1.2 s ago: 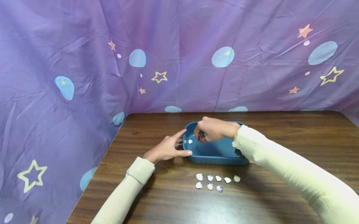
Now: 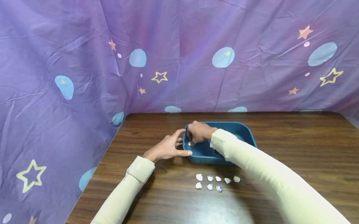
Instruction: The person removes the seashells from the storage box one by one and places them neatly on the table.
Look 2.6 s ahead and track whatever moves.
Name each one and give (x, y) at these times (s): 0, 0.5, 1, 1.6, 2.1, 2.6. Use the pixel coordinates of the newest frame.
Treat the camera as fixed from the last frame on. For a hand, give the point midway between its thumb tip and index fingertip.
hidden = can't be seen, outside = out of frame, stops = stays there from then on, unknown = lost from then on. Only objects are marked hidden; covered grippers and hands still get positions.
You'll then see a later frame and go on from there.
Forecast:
small white seashell: (190, 144) (191, 143) (197, 137) (210, 140) (222, 154) hidden
right hand: (196, 143) (197, 142) (204, 137) (217, 139) (227, 153) (237, 176)

